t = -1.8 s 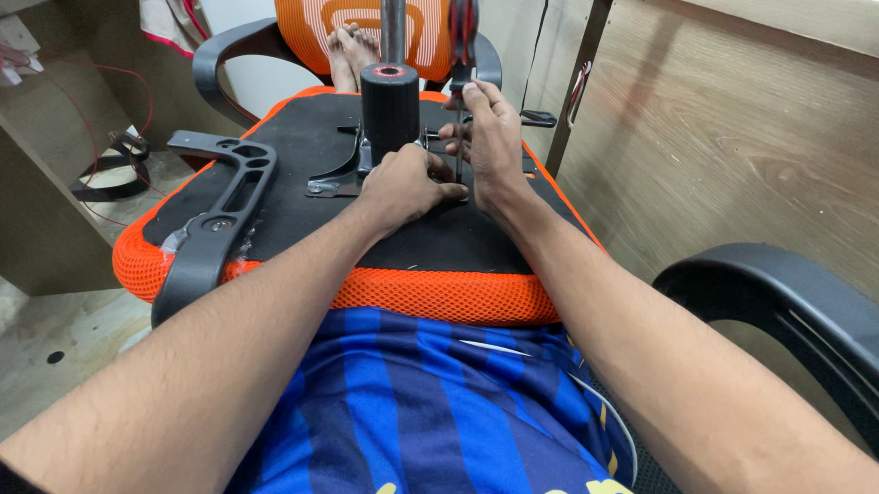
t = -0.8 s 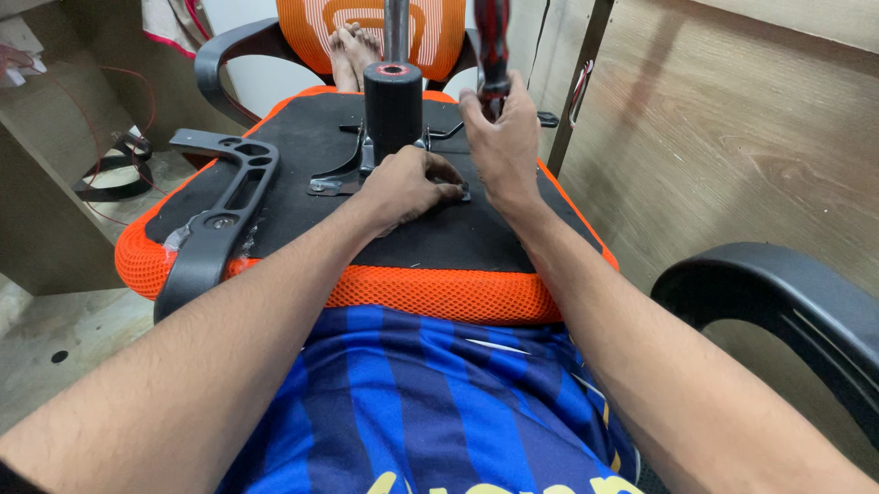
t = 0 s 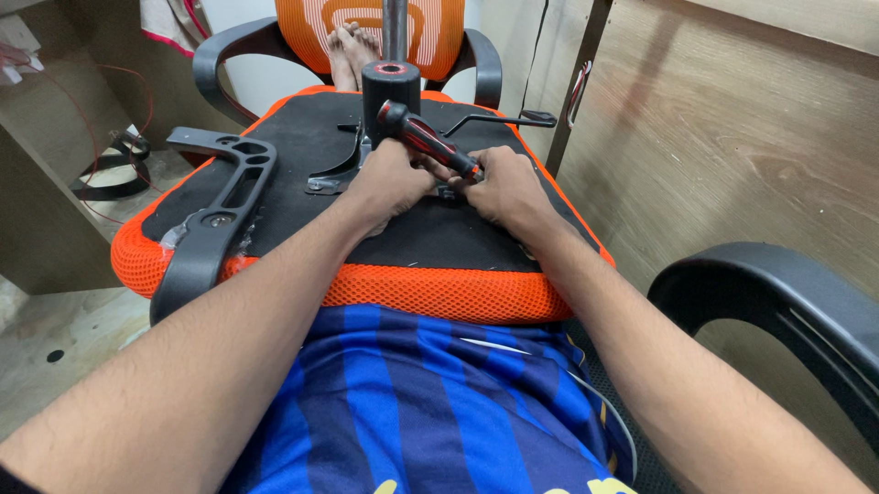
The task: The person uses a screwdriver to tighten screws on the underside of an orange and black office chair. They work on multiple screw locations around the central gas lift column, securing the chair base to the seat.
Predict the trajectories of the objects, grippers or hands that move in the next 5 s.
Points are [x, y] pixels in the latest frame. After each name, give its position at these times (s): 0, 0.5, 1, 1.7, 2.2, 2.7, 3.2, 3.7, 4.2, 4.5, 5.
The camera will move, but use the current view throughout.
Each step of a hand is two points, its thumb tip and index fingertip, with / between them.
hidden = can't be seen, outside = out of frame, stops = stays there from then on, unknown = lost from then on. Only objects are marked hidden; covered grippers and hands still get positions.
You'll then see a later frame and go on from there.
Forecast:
right hand: [451, 184]/[455, 173] [457, 188]/[457, 175] [447, 181]/[466, 164] [455, 190]/[457, 175] [454, 185]/[460, 162] [450, 184]/[468, 155] [457, 189]/[466, 174] [456, 187]/[460, 175] [454, 189]/[466, 174] [445, 180]/[456, 149] [453, 186]/[469, 175]

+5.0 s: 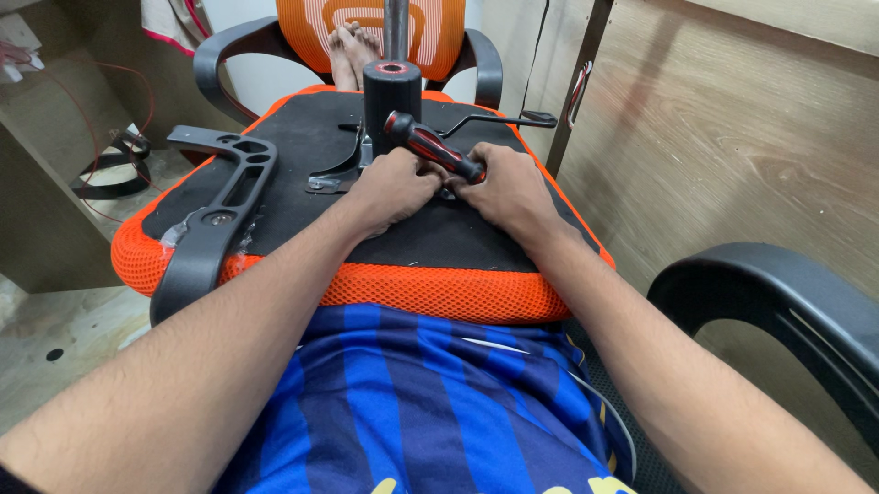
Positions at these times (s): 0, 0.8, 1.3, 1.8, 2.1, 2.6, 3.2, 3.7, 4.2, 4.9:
right hand: [454, 186]/[470, 174] [452, 185]/[464, 153] [456, 188]/[472, 174] [460, 186]/[467, 175] [451, 187]/[471, 163] [448, 181]/[453, 146] [465, 188]/[459, 169] [455, 184]/[459, 167] [452, 186]/[461, 163] [459, 191]/[457, 153]

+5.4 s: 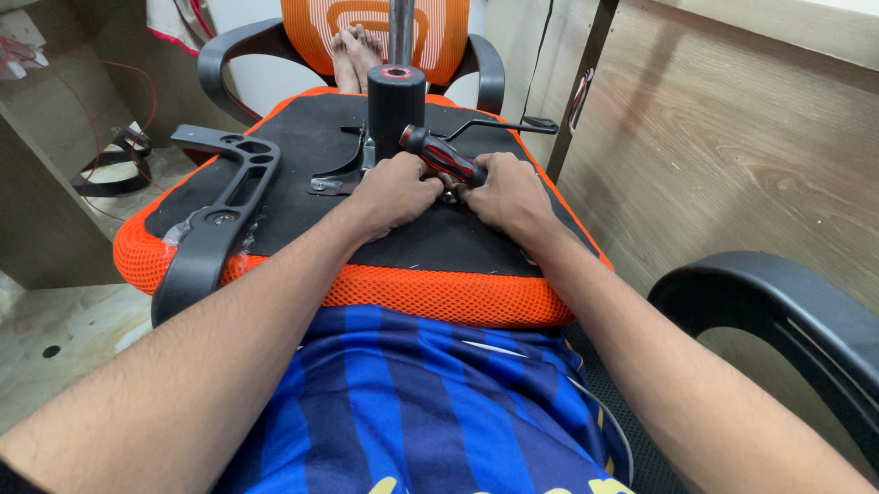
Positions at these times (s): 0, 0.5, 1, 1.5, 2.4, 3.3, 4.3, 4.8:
red and black screwdriver: [453, 162] [452, 161] [434, 155] [428, 160] [431, 157] [433, 157] [459, 163] [458, 167]
left hand: [437, 184]/[433, 188] [436, 182]/[439, 186] [422, 163]/[429, 174] [406, 185]/[421, 190] [432, 188]/[435, 175] [424, 193]/[427, 177] [436, 199]/[439, 189] [442, 206]/[437, 189]
right hand: [453, 189]/[465, 177] [463, 190]/[456, 162] [430, 189]/[438, 161] [423, 203]/[423, 191] [425, 189]/[420, 157] [437, 187]/[451, 170] [460, 191]/[463, 172] [464, 196]/[483, 186]

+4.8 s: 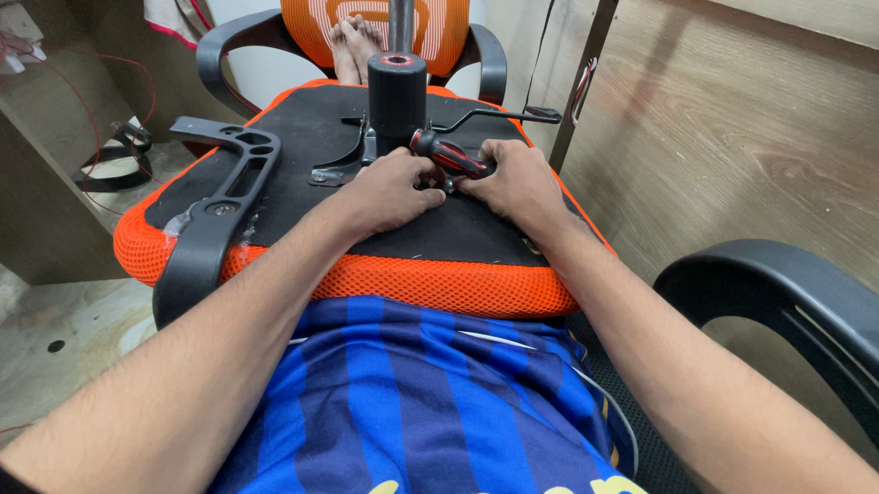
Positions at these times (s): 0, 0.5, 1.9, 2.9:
right hand: [464, 189]/[484, 178] [462, 186]/[462, 161] [459, 185]/[468, 154] [452, 181]/[464, 165]

